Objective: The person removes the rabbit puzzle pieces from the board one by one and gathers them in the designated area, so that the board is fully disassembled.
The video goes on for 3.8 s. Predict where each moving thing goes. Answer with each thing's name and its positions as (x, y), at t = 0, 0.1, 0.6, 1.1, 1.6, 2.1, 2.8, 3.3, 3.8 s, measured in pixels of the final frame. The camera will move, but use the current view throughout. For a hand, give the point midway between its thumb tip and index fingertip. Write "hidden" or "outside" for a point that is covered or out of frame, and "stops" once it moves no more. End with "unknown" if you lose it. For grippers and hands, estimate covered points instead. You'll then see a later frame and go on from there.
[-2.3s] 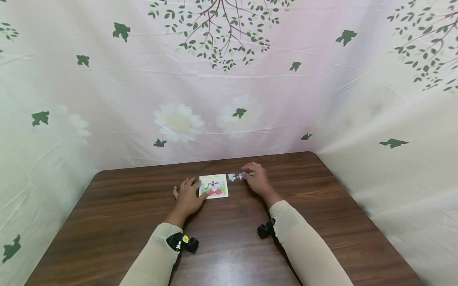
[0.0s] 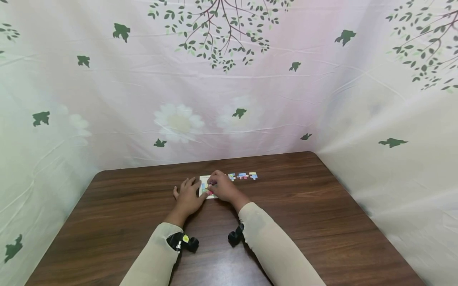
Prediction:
light blue and green puzzle piece: (205, 187) (205, 187) (205, 186) (204, 184) (205, 183) (207, 180) (216, 177) (229, 178) (231, 180)
right hand: (209, 187) (209, 187) (210, 186) (210, 186) (211, 183) (214, 180) (223, 177) (233, 178) (238, 181)

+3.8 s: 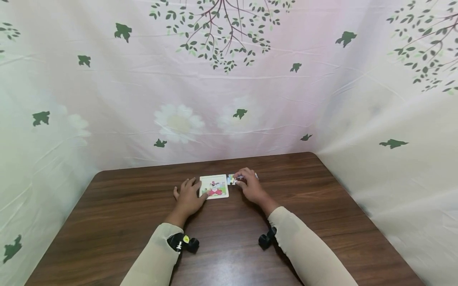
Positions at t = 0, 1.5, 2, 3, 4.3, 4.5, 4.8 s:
right hand: (238, 181) (237, 186) (238, 185) (237, 184) (221, 180) (217, 181) (216, 184)

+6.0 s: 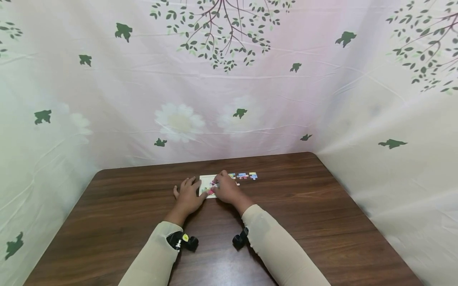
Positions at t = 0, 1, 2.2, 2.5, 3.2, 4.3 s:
pink and white rabbit face puzzle piece: (214, 184) (213, 184) (214, 183) (213, 183) (224, 179) (241, 182)
right hand: (215, 188) (214, 188) (218, 185) (217, 185) (225, 182) (247, 183)

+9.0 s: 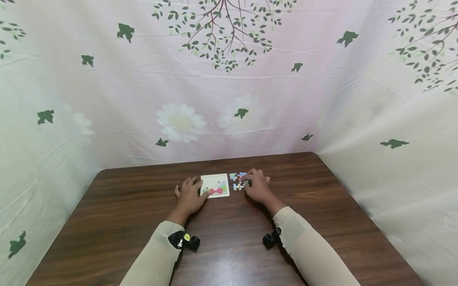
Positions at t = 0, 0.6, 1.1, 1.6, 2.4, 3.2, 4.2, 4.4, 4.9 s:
pink and white rabbit face puzzle piece: (242, 184) (245, 184) (245, 184) (246, 184) (248, 185) (255, 185) (262, 185) (262, 185) (257, 186)
right hand: (246, 184) (252, 188) (252, 188) (252, 189) (251, 187) (257, 190) (266, 189) (266, 188) (259, 185)

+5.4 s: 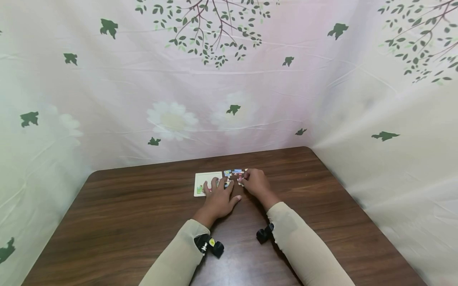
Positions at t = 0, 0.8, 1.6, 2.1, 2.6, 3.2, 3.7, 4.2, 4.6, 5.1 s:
lavender and white puzzle piece: hidden (217, 183) (217, 182) (216, 181) (216, 180) (218, 178) (228, 177) (239, 176) (248, 177) (249, 177)
left hand: (241, 189) (212, 186) (216, 195) stops
right hand: (245, 181) (243, 179) (218, 182) (219, 181) (219, 181) (221, 180) (231, 178) (244, 177) (254, 177) (256, 179)

